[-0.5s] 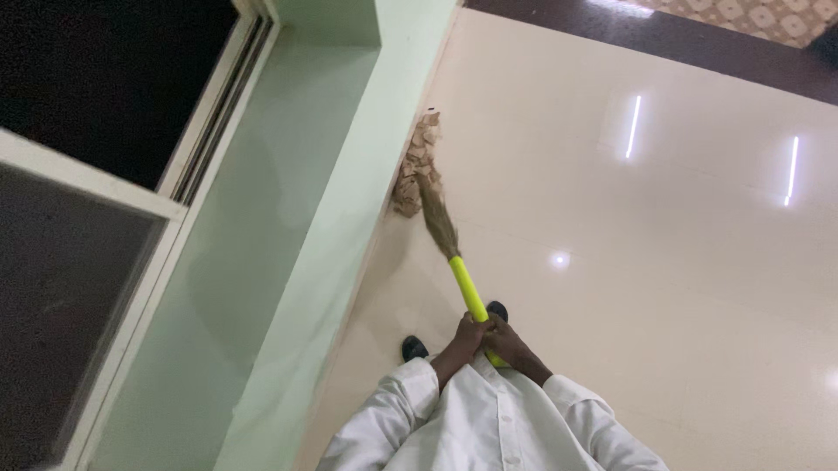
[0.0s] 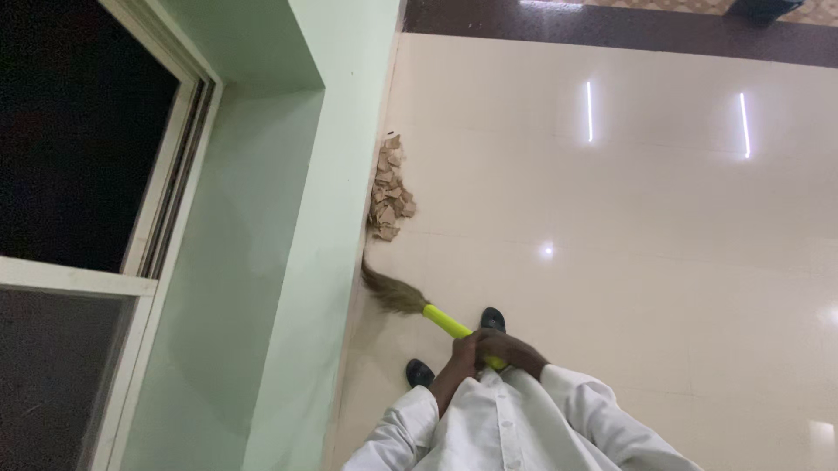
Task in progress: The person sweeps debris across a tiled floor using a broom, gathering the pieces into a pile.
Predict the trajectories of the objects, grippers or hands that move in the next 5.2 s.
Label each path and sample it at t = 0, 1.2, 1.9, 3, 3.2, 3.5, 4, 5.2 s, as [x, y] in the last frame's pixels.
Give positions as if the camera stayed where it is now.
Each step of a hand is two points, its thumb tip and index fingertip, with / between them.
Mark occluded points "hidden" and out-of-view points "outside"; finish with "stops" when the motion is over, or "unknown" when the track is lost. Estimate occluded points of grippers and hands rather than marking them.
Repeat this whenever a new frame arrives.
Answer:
grass broom with yellow-green handle: [432, 313] [497, 342] [460, 308] [420, 309] [439, 264] [451, 225] [456, 243] [449, 263]
pile of brown cardboard scraps: [388, 191] [388, 191] [388, 191] [388, 191] [388, 191] [397, 164] [405, 159] [405, 159]
left hand: [486, 329]/[492, 332] [486, 385]/[491, 375] [463, 384]/[449, 361] [474, 329]/[466, 313] [490, 291]/[482, 272] [478, 241]/[482, 243] [498, 244]/[504, 249] [488, 245]/[492, 252]
right hand: [466, 351]/[459, 350] [466, 362]/[460, 377] [438, 367]/[434, 379] [451, 338]/[452, 342] [469, 294]/[467, 295] [476, 262]/[473, 266] [500, 265]/[499, 271] [506, 273]/[491, 273]

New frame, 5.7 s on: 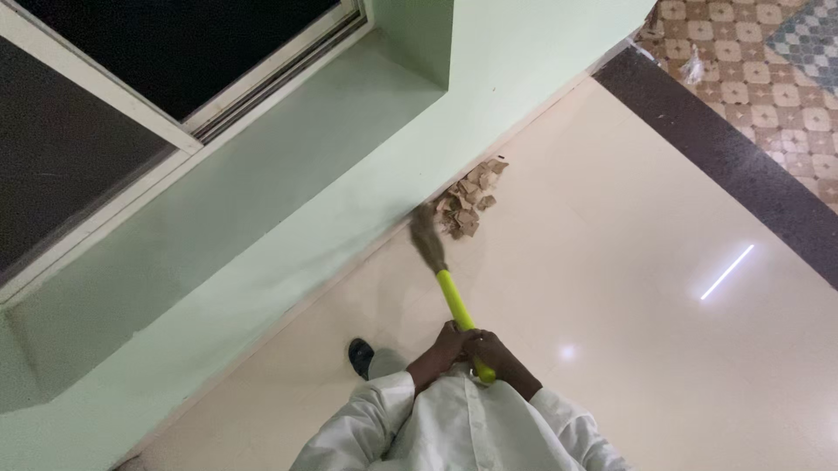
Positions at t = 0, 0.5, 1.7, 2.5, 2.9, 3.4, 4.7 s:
grass broom with yellow-green handle: [445, 279] [481, 271] [485, 301] [580, 322] [624, 346] [639, 230] [817, 396]
left hand: [481, 328]/[476, 327] [493, 326]/[487, 317] [499, 330]/[500, 344] [562, 362]/[551, 368] [593, 356]/[579, 376] [633, 290]/[612, 300] [747, 394]/[733, 392]
right hand: [463, 344]/[461, 343] [469, 344]/[469, 339] [477, 329]/[467, 332] [534, 360]/[528, 357] [577, 345]/[572, 344] [614, 285]/[607, 279] [735, 376]/[736, 375]

